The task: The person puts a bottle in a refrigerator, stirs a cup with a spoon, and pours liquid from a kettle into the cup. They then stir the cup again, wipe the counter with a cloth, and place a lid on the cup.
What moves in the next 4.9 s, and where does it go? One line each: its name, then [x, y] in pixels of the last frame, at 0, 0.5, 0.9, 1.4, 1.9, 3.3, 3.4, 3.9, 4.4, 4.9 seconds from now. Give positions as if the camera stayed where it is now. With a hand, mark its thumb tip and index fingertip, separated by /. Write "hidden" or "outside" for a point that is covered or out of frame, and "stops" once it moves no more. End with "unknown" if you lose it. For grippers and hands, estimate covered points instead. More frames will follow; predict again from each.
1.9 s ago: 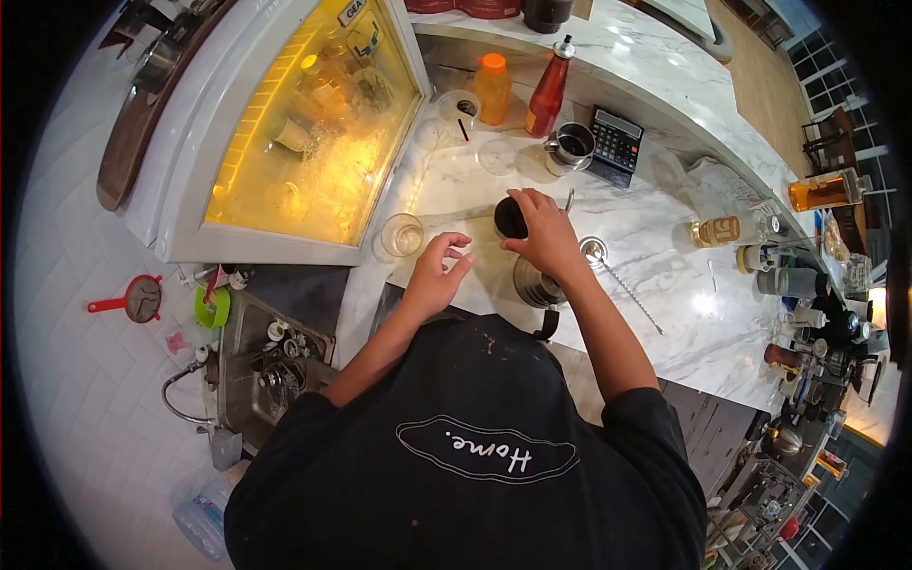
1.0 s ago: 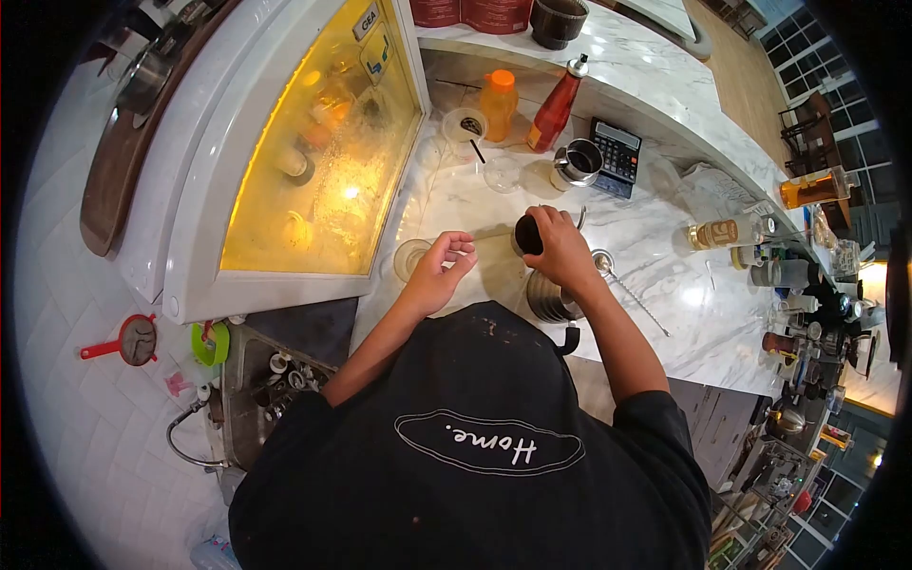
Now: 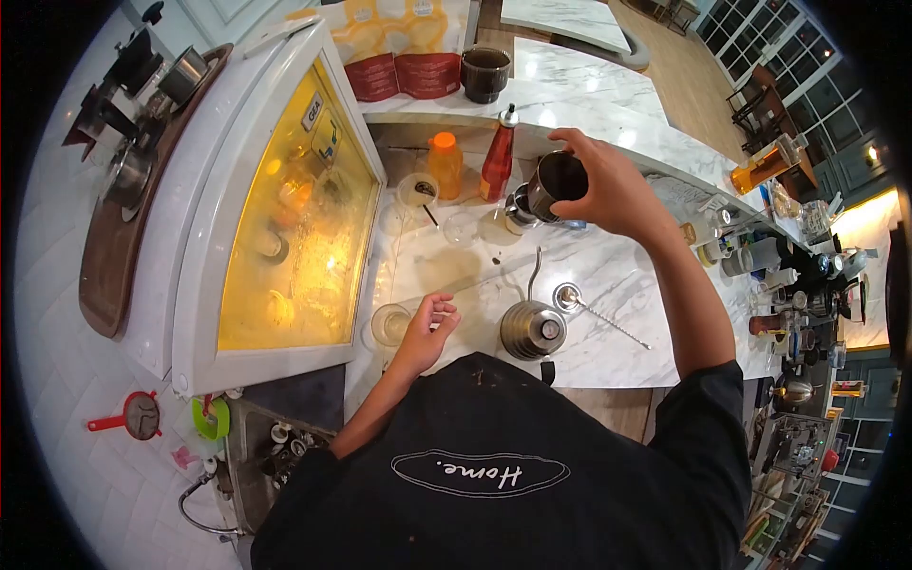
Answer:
dark coffee cup: [557, 185] [575, 110] [558, 87] [541, 84] [535, 83] stops
steel gooseneck kettle: [533, 329] [533, 329] [533, 329] [533, 329] [533, 329] [533, 329] [532, 326] [549, 334] [629, 293] [631, 285]
left hand: [457, 317]/[450, 299] [467, 309]/[457, 292] [474, 305]/[459, 285] [472, 306]/[460, 290] [471, 307]/[457, 290] [471, 335]/[458, 312] [471, 341]/[459, 318] [478, 352]/[465, 329] [536, 355]/[524, 336] [561, 361]/[549, 345]
right hand: [562, 203]/[555, 138] [585, 117]/[572, 59] [568, 92]/[553, 44] [551, 85]/[535, 41] [546, 84]/[525, 43] [552, 342]/[571, 334] [545, 348]/[557, 351] [570, 357]/[568, 375] [653, 313]/[649, 326] [653, 296]/[649, 307]

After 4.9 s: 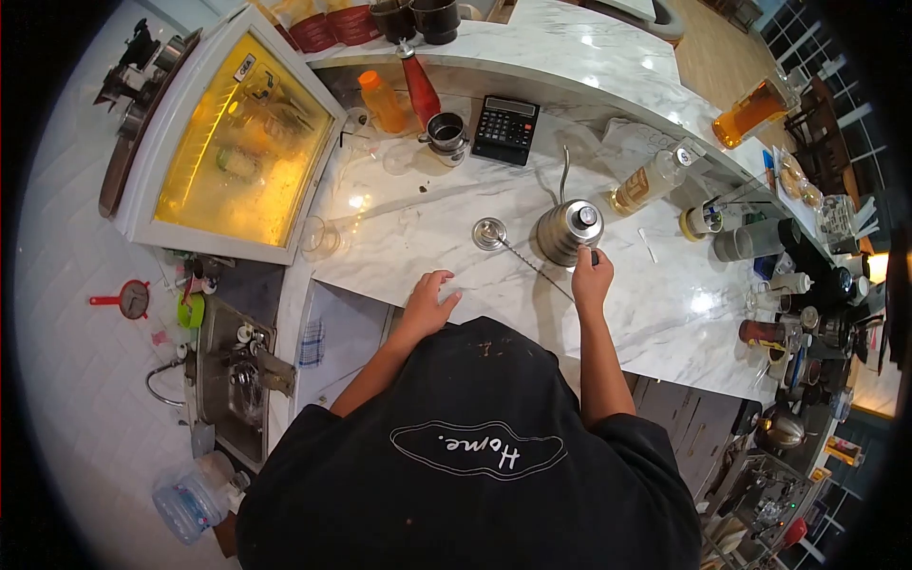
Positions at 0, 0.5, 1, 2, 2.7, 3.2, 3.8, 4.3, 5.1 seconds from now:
brown-grey wiping cloth: [275, 373] [275, 373] [275, 373] [275, 373] [285, 366] [365, 315] [420, 220] [424, 186] [391, 264]
left hand: [458, 294]/[451, 276] [455, 326]/[444, 309] [402, 356]/[389, 342] [284, 428]/[275, 422] [279, 422]/[272, 417] [304, 384]/[295, 374] [356, 300]/[345, 286] [367, 269]/[358, 251] [356, 273]/[343, 256]
right hand: [583, 244]/[577, 258] [577, 247]/[574, 259] [539, 276]/[574, 259] [289, 377]/[290, 353] [295, 375]/[296, 368] [376, 324]/[367, 318] [414, 248]/[429, 215] [424, 210]/[427, 184] [413, 283]/[393, 259]

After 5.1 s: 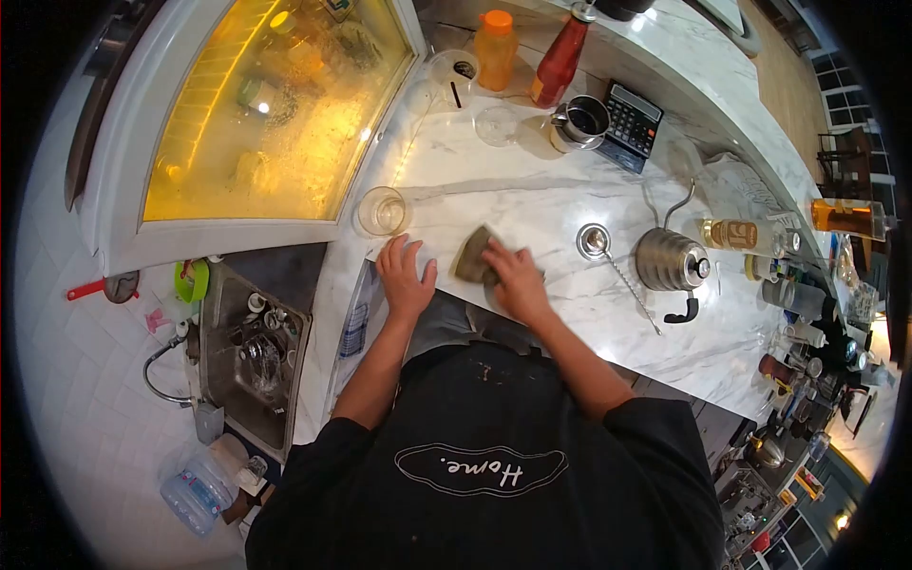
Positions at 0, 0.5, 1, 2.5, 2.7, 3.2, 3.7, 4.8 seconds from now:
brown-grey wiping cloth: [479, 258] [521, 202] [485, 241] [497, 269] [477, 265] [513, 190] [487, 223] [297, 349]
left hand: [433, 263]/[420, 242] [436, 267]/[422, 246] [427, 277]/[415, 259] [427, 283]/[416, 265] [414, 300]/[403, 288] [409, 326]/[395, 316] [395, 337]/[381, 327] [298, 446]/[287, 440]
right hand: [504, 284]/[486, 254] [535, 232]/[533, 198] [506, 262]/[489, 239] [513, 298]/[509, 270] [498, 291]/[487, 265] [529, 213]/[523, 187] [510, 246]/[496, 222] [311, 375]/[287, 355]

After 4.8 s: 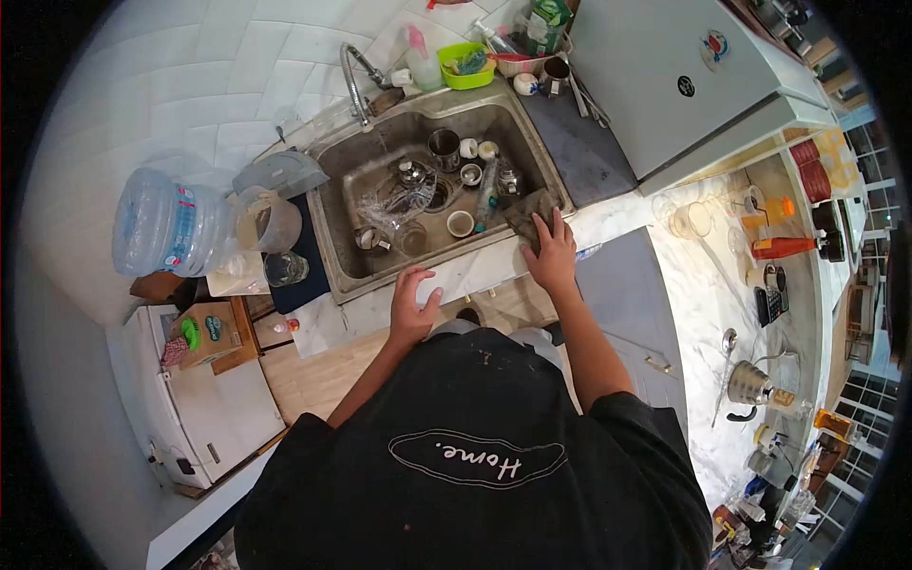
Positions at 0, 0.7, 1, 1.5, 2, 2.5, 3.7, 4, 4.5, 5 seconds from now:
clear drinking glass: [691, 221] [691, 221] [691, 221] [691, 221] [712, 238] [741, 275] [772, 281] hidden hidden hidden
steel coffee drip filter: [771, 278] [771, 278] [771, 278] [771, 278] [771, 278] [771, 278] [776, 284] [750, 290] stops
left hand: [439, 292]/[431, 276] [478, 274]/[472, 257] [560, 273]/[560, 254] [680, 257]/[678, 215] [704, 258]/[719, 215] [720, 288]/[740, 257] [712, 273]/[727, 249] [710, 267]/[722, 245] [711, 266]/[721, 246] [707, 282]/[716, 266]
right hand: [524, 249]/[536, 213] [623, 286]/[641, 274] [684, 295]/[695, 287] [716, 325]/[723, 319] [736, 333]/[743, 329] [770, 306]/[780, 307] [780, 283]/[800, 280] [756, 291]/[776, 284] [748, 291]/[772, 287] [747, 341]/[755, 344]

